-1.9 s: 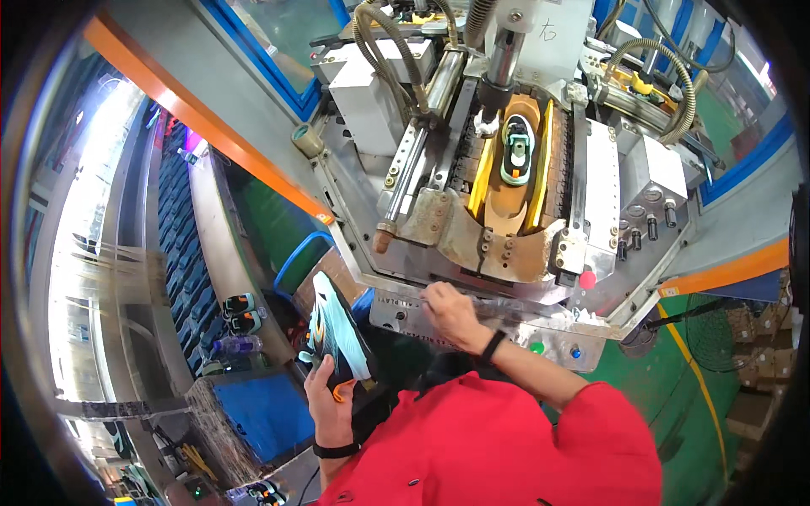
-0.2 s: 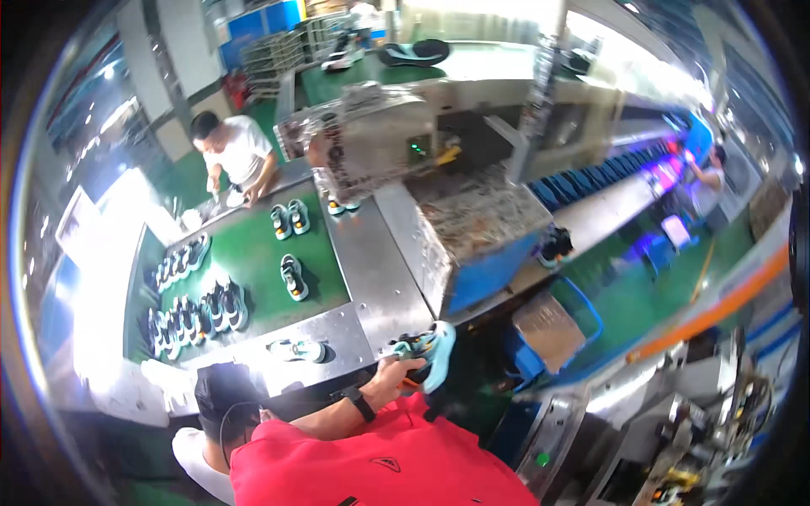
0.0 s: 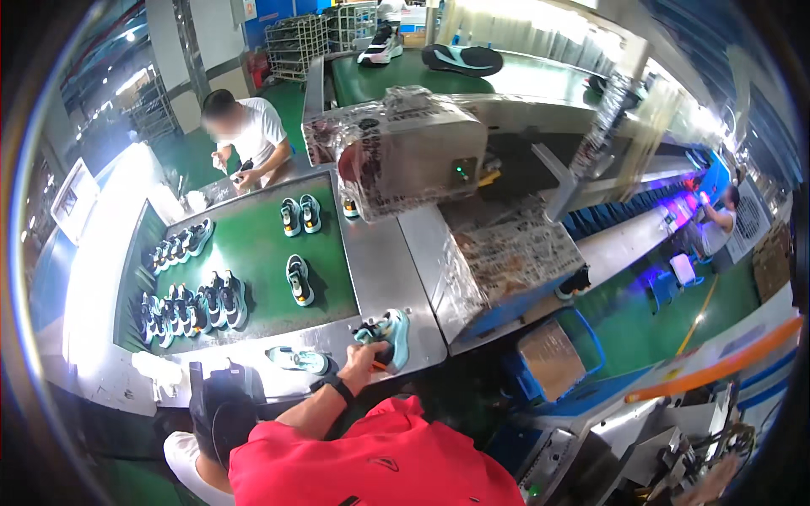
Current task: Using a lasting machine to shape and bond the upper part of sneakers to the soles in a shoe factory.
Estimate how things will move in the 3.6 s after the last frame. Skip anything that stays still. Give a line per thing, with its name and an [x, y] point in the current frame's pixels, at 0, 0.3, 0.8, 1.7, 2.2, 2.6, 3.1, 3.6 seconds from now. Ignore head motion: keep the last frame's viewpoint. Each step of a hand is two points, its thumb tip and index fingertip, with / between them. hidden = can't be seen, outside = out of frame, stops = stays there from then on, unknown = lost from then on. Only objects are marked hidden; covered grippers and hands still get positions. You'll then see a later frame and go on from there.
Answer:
black and mint sneaker: [383, 338] [354, 268] [328, 208] hidden hidden hidden hidden hidden
black and mint sneaker: [462, 59] [462, 59] [464, 58] [561, 262] outside outside hidden outside
black and mint sneaker: hidden hidden hidden hidden outside outside outside [654, 467]
left hand: [385, 343]/[383, 344] [353, 270]/[351, 274] [332, 219]/[322, 216] [522, 226]/[569, 285] outside/[636, 498] outside outside [618, 449]/[617, 442]

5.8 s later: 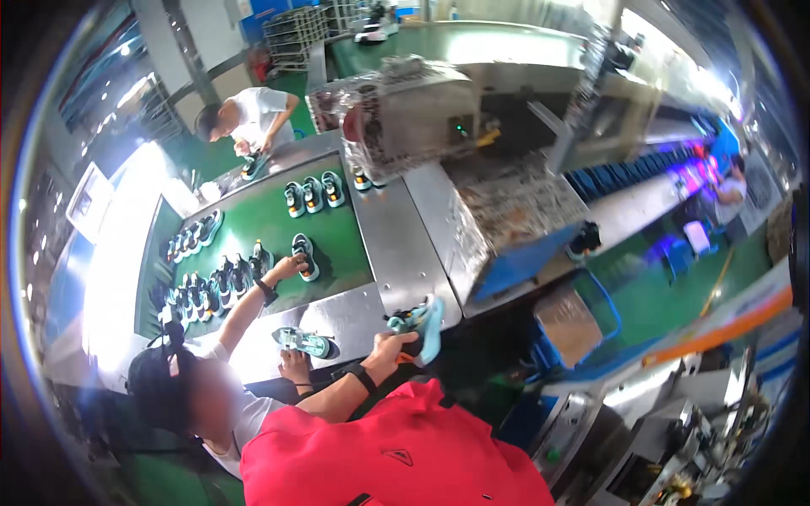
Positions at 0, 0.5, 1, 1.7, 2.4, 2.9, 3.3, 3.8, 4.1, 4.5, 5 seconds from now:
black and mint sneaker: [418, 329] [322, 256] [310, 252] [321, 248] hidden hidden hidden hidden hidden hidden hidden
black and mint sneaker: [373, 28] [373, 28] [391, 19] [426, 3] [687, 387] outside outside outside [644, 499] outside outside
black and mint sneaker: hidden hidden hidden hidden [646, 500] [646, 500] [644, 500] [650, 469] [654, 383] [622, 391] [608, 389]
left hand: [416, 334]/[414, 335] [331, 267]/[317, 264] [329, 272]/[312, 270] [336, 271]/[316, 264] [646, 373]/[658, 367] outside/[637, 495] [633, 502]/[645, 487] [643, 459]/[640, 454] [638, 376]/[640, 367] [609, 380]/[607, 378] [593, 379]/[590, 376]

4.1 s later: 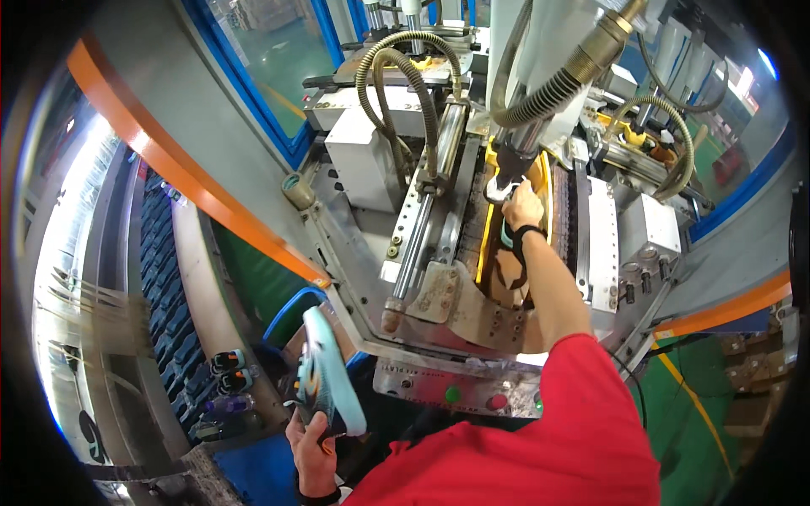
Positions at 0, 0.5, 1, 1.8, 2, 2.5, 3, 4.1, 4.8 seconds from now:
black and mint sneaker: [325, 376] [347, 411] [349, 428] [371, 462] [372, 500] outside outside hidden hidden
black and mint sneaker: hidden hidden hidden hidden hidden hidden hidden [249, 483] [619, 332]
black and mint sneaker: hidden hidden hidden hidden hidden hidden hidden outside [535, 244]
left hand: [320, 416]/[313, 396] [338, 436]/[338, 426] [342, 451]/[341, 444] [386, 485]/[379, 478] [379, 502]/[381, 496] outside outside outside/[247, 499] [529, 251]/[501, 240]
right hand: [513, 201]/[522, 189] [437, 367]/[438, 360] [450, 350]/[453, 343] [543, 51]/[550, 43] unknown

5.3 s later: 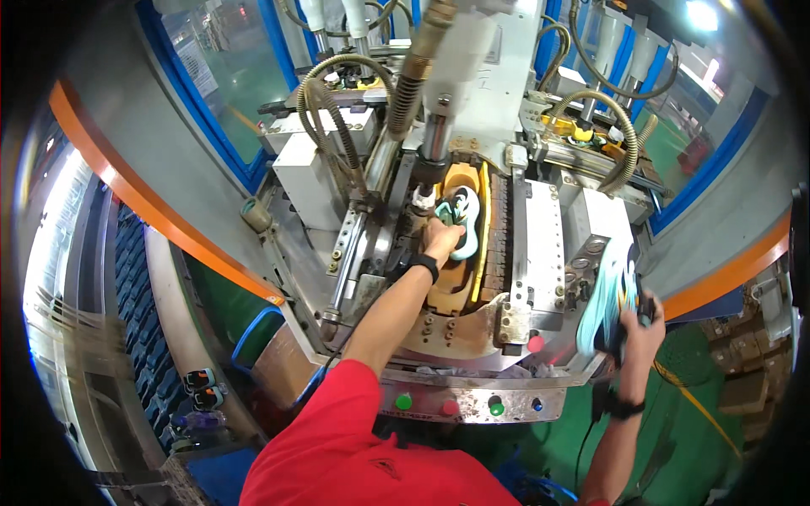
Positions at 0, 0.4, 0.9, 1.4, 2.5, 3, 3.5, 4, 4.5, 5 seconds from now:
black and mint sneaker: [614, 301] [480, 220] [455, 216] [461, 220] hidden hidden hidden hidden hidden hidden
black and mint sneaker: [459, 223] [359, 326] [286, 425] [332, 463] outside outside outside outside hidden hidden
left hand: [459, 228]/[450, 225] [364, 366]/[369, 349] [293, 452]/[297, 445] [333, 488]/[337, 479] outside outside outside outside outside [305, 437]/[307, 408]
right hand: [624, 309]/[641, 289] [479, 201]/[495, 197] [443, 246]/[447, 227] [385, 383]/[385, 378] [186, 418]/[173, 414] unknown

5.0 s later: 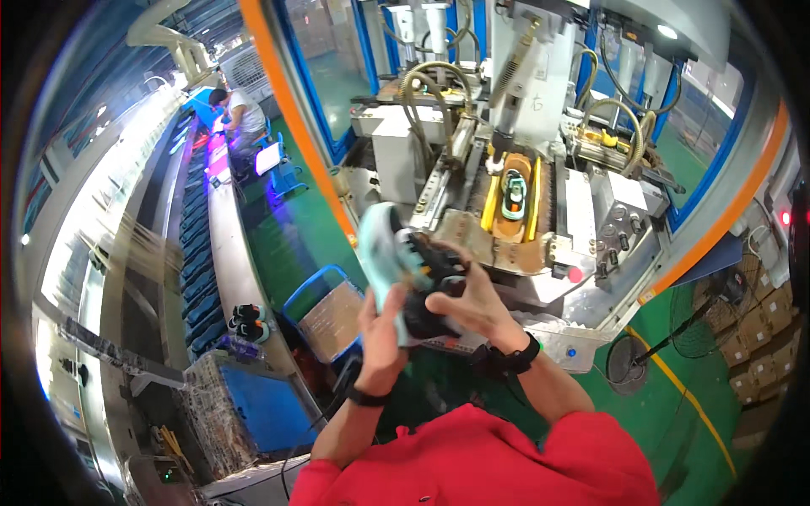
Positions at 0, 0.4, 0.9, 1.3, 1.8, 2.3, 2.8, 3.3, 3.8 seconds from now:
black and mint sneaker: [408, 275] [580, 245] [607, 206] [517, 198] [510, 191] [510, 191] [510, 191] hidden hidden
black and mint sneaker: [513, 195] [519, 184] [508, 191] [436, 209] [364, 277] [400, 295] [382, 329] [340, 473] outside
left hand: [396, 289]/[399, 273] [511, 205]/[490, 202] [508, 200]/[504, 202] [417, 273]/[413, 264] [346, 332]/[341, 329] [368, 347]/[366, 344] [372, 373]/[371, 366] [361, 462]/[363, 460] outside
right hand: [426, 301]/[438, 246] [591, 252]/[602, 232] [613, 205]/[624, 194] [518, 181]/[530, 176] [484, 215]/[484, 204] [441, 325]/[441, 320] [444, 332]/[443, 319] [371, 273]/[362, 264] unknown

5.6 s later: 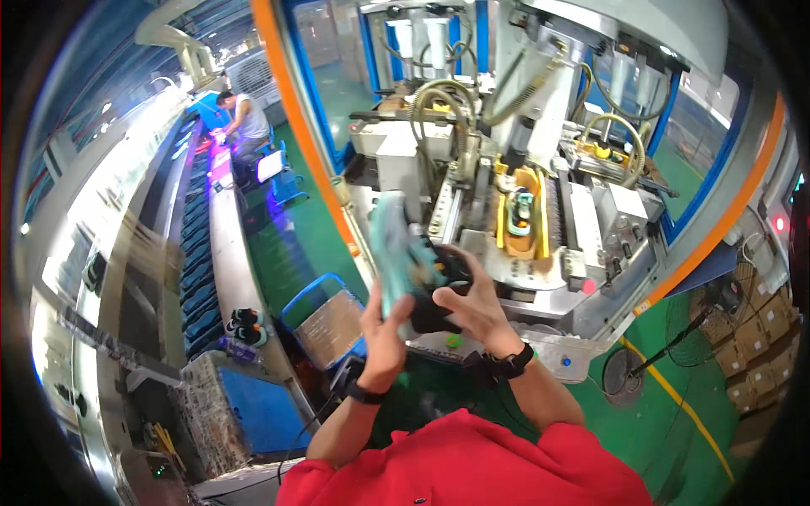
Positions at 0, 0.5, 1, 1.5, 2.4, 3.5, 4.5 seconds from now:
black and mint sneaker: [520, 211] [512, 193] [515, 205] [386, 241] [385, 313] outside outside
black and mint sneaker: [411, 266] [607, 237] [583, 189] [508, 214] [506, 210] hidden hidden
left hand: [407, 305]/[395, 276] [518, 214]/[495, 205] [513, 225]/[511, 226] [368, 305]/[366, 299] [361, 359]/[364, 355] outside outside
right hand: [439, 294]/[442, 253] [613, 276]/[624, 261] [592, 199]/[600, 197] [511, 203]/[521, 196] [435, 339]/[435, 330] [103, 368]/[88, 369] unknown

